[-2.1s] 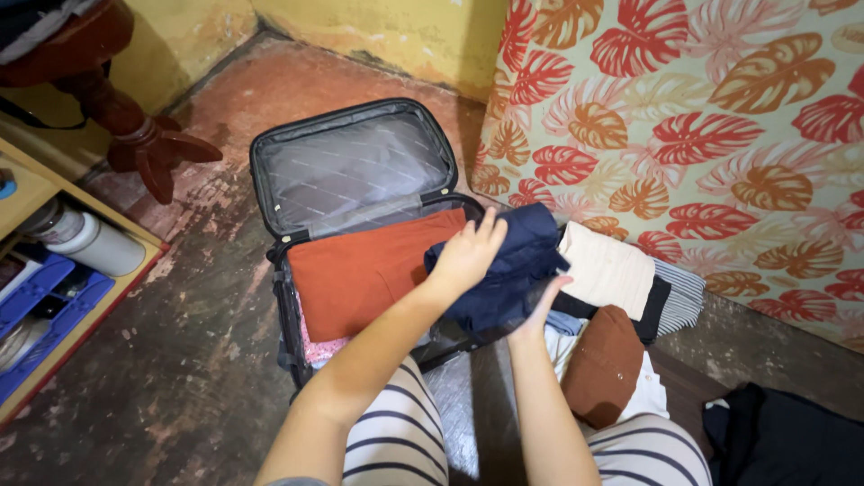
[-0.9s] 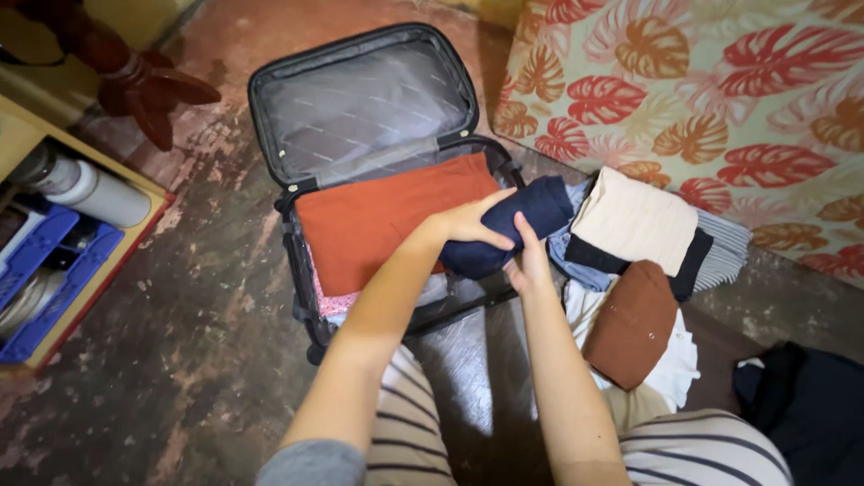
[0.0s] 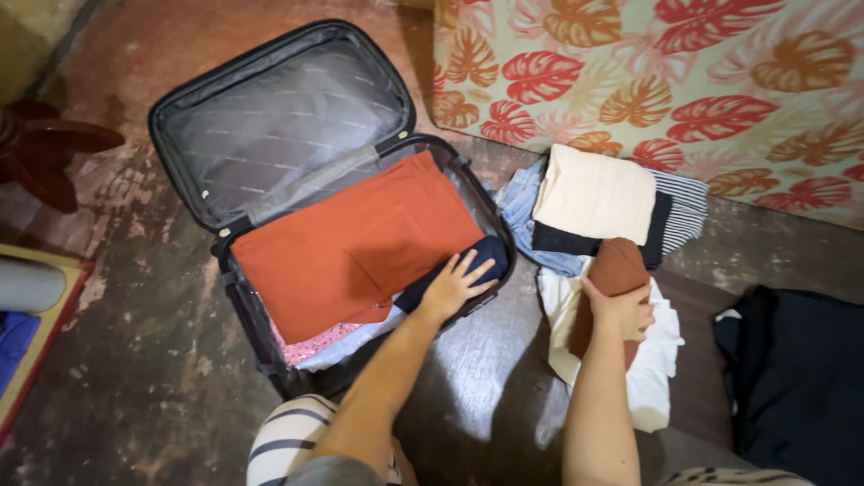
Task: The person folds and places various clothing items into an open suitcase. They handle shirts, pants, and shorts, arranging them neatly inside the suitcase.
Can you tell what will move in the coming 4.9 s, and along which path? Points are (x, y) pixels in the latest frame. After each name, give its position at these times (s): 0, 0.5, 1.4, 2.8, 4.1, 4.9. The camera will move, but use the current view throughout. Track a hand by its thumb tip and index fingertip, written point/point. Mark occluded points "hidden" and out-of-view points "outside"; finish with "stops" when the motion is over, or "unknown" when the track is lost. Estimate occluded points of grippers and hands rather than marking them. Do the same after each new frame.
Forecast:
navy blue garment: (459, 273) (421, 347) stops
brown shorts: (614, 290) (632, 255) (548, 230) (514, 253) (482, 216) (488, 205)
left hand: (476, 290)/(497, 281) (549, 271)/(526, 229) (532, 272)/(549, 237) (471, 216)/(472, 197) (403, 196)/(455, 167) (484, 217)/(477, 190)
right hand: (583, 282)/(653, 289) (639, 257)/(637, 250) (600, 255)/(559, 220) (548, 261)/(518, 231) (519, 221)/(542, 177) (496, 186)/(492, 200)

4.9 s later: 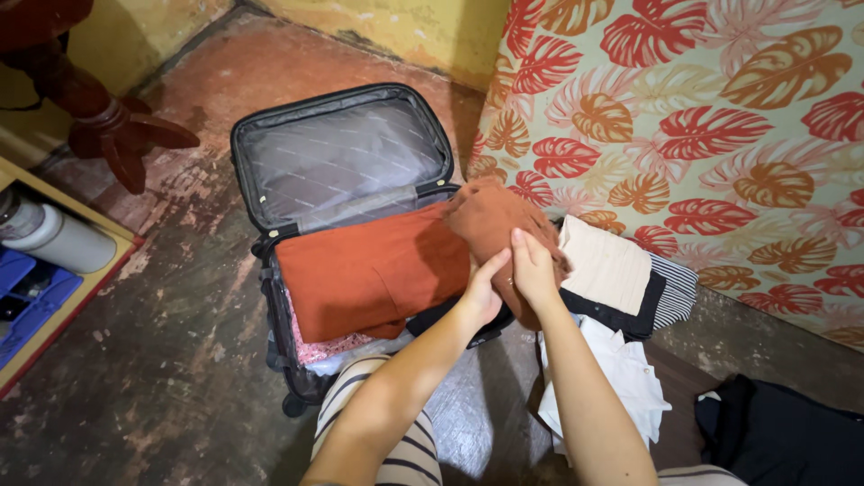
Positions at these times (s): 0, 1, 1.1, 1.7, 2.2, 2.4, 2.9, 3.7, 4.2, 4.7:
brown shorts: (505, 240) (497, 236) (489, 242) (459, 240) (441, 272) (403, 265) (371, 339) (387, 354) stops
left hand: (499, 253)/(496, 233) (491, 238)/(490, 219) (495, 242)/(491, 222) (431, 228)/(448, 219) (411, 265)/(405, 257) (369, 257)/(371, 242) (343, 360)/(324, 353) (438, 341)/(433, 331) (578, 390)/(552, 384) (606, 350)/(610, 343)
right hand: (513, 230)/(507, 243) (501, 248)/(515, 237) (506, 246)/(511, 239) (526, 256)/(518, 237) (487, 260)/(483, 258) (453, 257)/(446, 253) (407, 314)/(407, 306) (513, 317)/(509, 298) (678, 375)/(676, 362) (652, 414)/(655, 441)

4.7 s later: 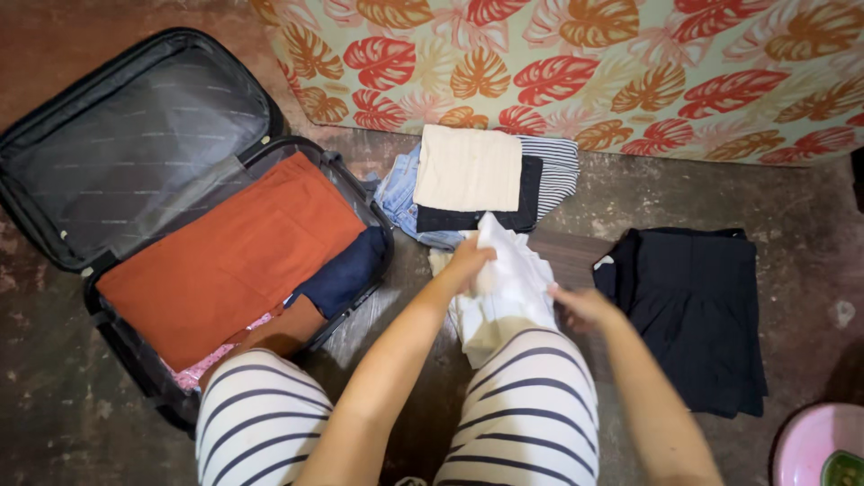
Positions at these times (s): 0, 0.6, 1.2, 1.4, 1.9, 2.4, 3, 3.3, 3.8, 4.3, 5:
white long-sleeved shirt: (508, 286) (516, 271) (538, 223) (524, 229) (516, 199) (490, 135) (427, 129) (458, 121) (401, 104) outside (371, 158)
left hand: (492, 257)/(496, 247) (455, 277)/(443, 246) (476, 256)/(457, 221) (515, 222)/(494, 169) (481, 200)/(439, 147) (416, 32)/(422, 20) (434, 81)/outside (408, 83)/(404, 53) outside outside (402, 42)/(395, 6)
right hand: (556, 294)/(566, 315) (557, 246)/(565, 240) (576, 155)/(572, 152) (544, 158)/(537, 160) (610, 96)/(592, 108) outside/(578, 18) (481, 30)/outside outside outside outside outside/(397, 15)

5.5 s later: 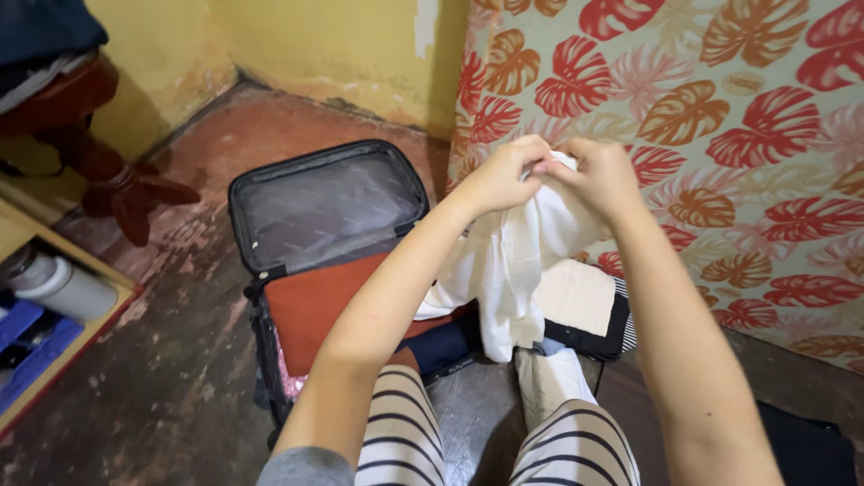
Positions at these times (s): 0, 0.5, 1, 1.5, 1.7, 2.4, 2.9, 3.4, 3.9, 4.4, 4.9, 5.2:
white long-sleeved shirt: (520, 250) (602, 198) (574, 227) (581, 213) (582, 198) (587, 222) (519, 119) (454, 144) (355, 88) (338, 300) (358, 303) (359, 306)
left hand: (539, 180)/(546, 164) (506, 274)/(505, 248) (433, 208)/(436, 201) (537, 296)/(540, 283) (513, 265)/(512, 253) (468, 275)/(461, 268) (320, 114)/(315, 101) (267, 129)/(265, 120) (115, 88)/(94, 75) (211, 330)/(207, 325) (336, 259)/(337, 248) (338, 270)/(345, 264)
right hand: (540, 163)/(559, 146) (649, 102)/(654, 102) (698, 160)/(707, 144) (696, 116)/(684, 100) (715, 117)/(706, 110) (747, 126)/(745, 112) (677, 64)/(687, 57) (592, 28)/(597, 30) (544, 60)/(549, 39) (483, 336)/(472, 335) (490, 392)/(494, 392) (498, 400)/(502, 400)

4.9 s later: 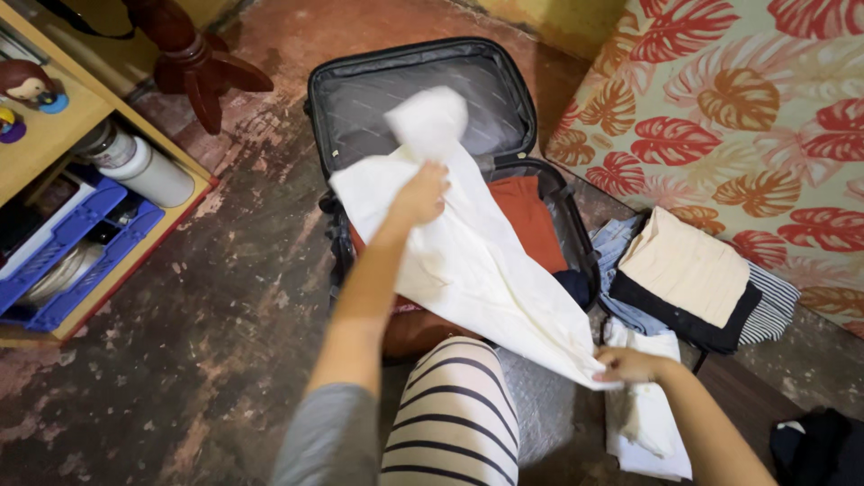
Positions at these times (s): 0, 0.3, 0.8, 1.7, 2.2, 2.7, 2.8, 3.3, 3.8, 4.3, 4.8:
white long-sleeved shirt: (459, 257) (456, 256) (482, 259) (474, 272) (490, 268) (441, 233) (440, 229) (443, 245) (445, 284) (441, 270) (446, 280)
left hand: (442, 202)/(444, 190) (436, 211)/(444, 205) (431, 196)/(436, 190) (375, 217)/(374, 213) (503, 260)/(510, 245) (479, 278)/(449, 256) (487, 283)/(443, 252) (452, 311)/(464, 293) (421, 346)/(426, 332) (419, 259)/(392, 238) (426, 284)/(426, 264)
right hand: (594, 381)/(596, 379) (604, 392)/(606, 391) (646, 378)/(639, 377) (645, 347)/(655, 356) (671, 335)/(683, 337) (492, 208)/(489, 186) (518, 237)/(508, 210) (520, 300)/(503, 284) (517, 320)/(509, 316) (481, 237)/(492, 234) (487, 270)/(483, 255)

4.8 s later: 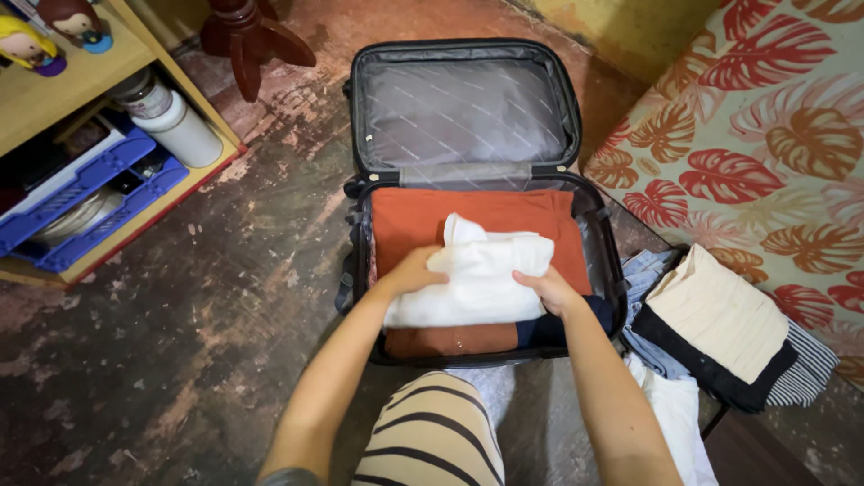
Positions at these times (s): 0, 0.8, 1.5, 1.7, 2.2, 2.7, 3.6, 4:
white long-sleeved shirt: (470, 281) (447, 295) stops
left hand: (446, 280)/(450, 259) (424, 298)/(410, 301) (441, 316)/(433, 292) (434, 299)/(425, 299) (441, 314)/(436, 295) (449, 342)/(460, 298) (586, 359)/(583, 342) (686, 454)/(659, 427)
right hand: (513, 275)/(509, 258) (488, 289)/(501, 279) (460, 284)/(469, 290) (456, 283)/(475, 288) (478, 286)/(481, 291) (490, 286)/(499, 277) (809, 449)/(799, 445) (711, 444)/(684, 456)

